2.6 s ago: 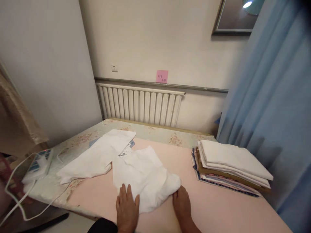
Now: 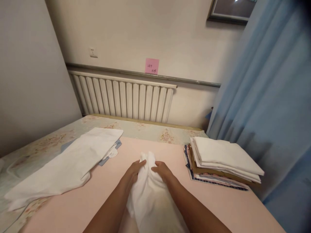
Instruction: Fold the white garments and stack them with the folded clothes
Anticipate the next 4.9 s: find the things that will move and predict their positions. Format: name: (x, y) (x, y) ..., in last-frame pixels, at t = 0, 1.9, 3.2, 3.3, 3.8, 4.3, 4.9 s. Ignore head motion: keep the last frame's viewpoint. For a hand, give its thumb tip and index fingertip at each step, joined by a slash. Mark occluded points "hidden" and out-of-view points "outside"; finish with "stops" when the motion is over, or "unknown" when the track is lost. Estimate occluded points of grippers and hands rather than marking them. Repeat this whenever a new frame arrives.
white blouse with black collar and buttons: (151, 197) (155, 190) (154, 180) (154, 180) (155, 194) stops
right hand: (152, 169)/(150, 167) (166, 147)/(163, 145) (177, 211)/(174, 210) (180, 212)/(177, 214) outside (182, 218)/(181, 222) (191, 209)/(191, 214)

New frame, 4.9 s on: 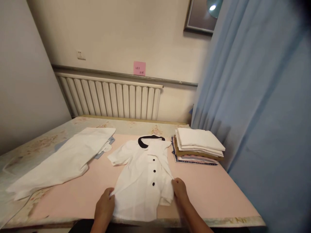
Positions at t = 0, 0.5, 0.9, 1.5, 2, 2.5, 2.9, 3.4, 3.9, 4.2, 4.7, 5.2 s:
white blouse with black collar and buttons: (144, 175) (147, 176) (148, 178) (147, 177) (148, 177) stops
left hand: (112, 195)/(113, 190) (115, 199)/(115, 192) (113, 204)/(116, 196) (139, 190)/(139, 180) stops
right hand: (174, 182)/(173, 185) (176, 187)/(176, 188) (186, 194)/(184, 190) (177, 205)/(176, 201) (194, 192)/(191, 194) (204, 203)/(201, 205) (204, 211)/(201, 211) (204, 202)/(201, 204) (196, 197)/(196, 202) (198, 197)/(198, 202) (186, 177)/(187, 182) (180, 168)/(180, 171)

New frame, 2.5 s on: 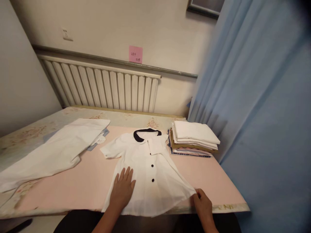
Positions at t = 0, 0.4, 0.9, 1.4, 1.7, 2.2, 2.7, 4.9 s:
right hand: (196, 193)/(193, 195) (196, 200)/(192, 201) (196, 192)/(193, 194) (188, 188)/(188, 192) (190, 187)/(190, 192) (180, 169)/(180, 173) (174, 161)/(174, 163) (176, 168)/(177, 172)

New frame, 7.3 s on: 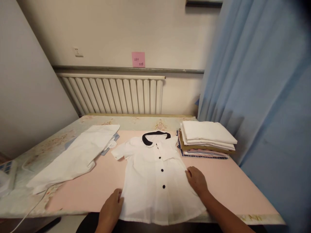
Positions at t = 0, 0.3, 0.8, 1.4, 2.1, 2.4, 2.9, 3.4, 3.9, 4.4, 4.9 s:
left hand: (120, 197)/(123, 193) (121, 196)/(122, 193) (121, 195)/(122, 193) (121, 195)/(122, 193) (121, 195)/(122, 193) (121, 195)/(122, 193) (121, 195)/(122, 195) (118, 202)/(120, 204) (116, 210)/(117, 209) (147, 221)/(153, 207) (154, 211)/(159, 206)

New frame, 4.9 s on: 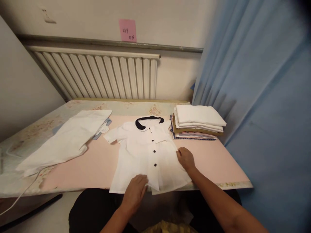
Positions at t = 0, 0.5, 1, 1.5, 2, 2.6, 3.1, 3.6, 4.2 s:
left hand: (145, 185)/(149, 180) (139, 165)/(140, 162) (150, 188)/(151, 189) (154, 192)/(151, 193) (150, 192)/(149, 194) (152, 186)/(150, 187) (151, 186)/(152, 181) (154, 182)/(155, 181) (153, 180)/(156, 178)
right hand: (178, 151)/(179, 154) (178, 151)/(180, 155) (178, 151)/(180, 154) (179, 151)/(179, 154) (179, 151)/(180, 154) (164, 182)/(162, 173) (164, 173)/(165, 177) stops

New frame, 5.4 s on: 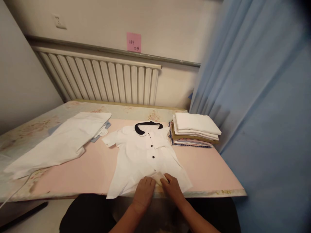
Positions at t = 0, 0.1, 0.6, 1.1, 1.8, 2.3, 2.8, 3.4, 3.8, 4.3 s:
left hand: (152, 186)/(154, 185) (151, 187)/(153, 185) (149, 194)/(154, 187) (149, 194)/(155, 188) (145, 195)/(151, 191) (141, 171)/(142, 167) (145, 175)/(147, 171) (149, 187)/(151, 189) (149, 195)/(152, 194) (151, 197)/(151, 201)
right hand: (163, 179)/(163, 183) (163, 179)/(163, 183) (162, 181)/(160, 185) (161, 182)/(157, 181) (157, 193)/(153, 194) (157, 195)/(153, 195) (157, 196)/(153, 196) (159, 195)/(156, 199) (161, 196)/(160, 201) (161, 196)/(161, 203)

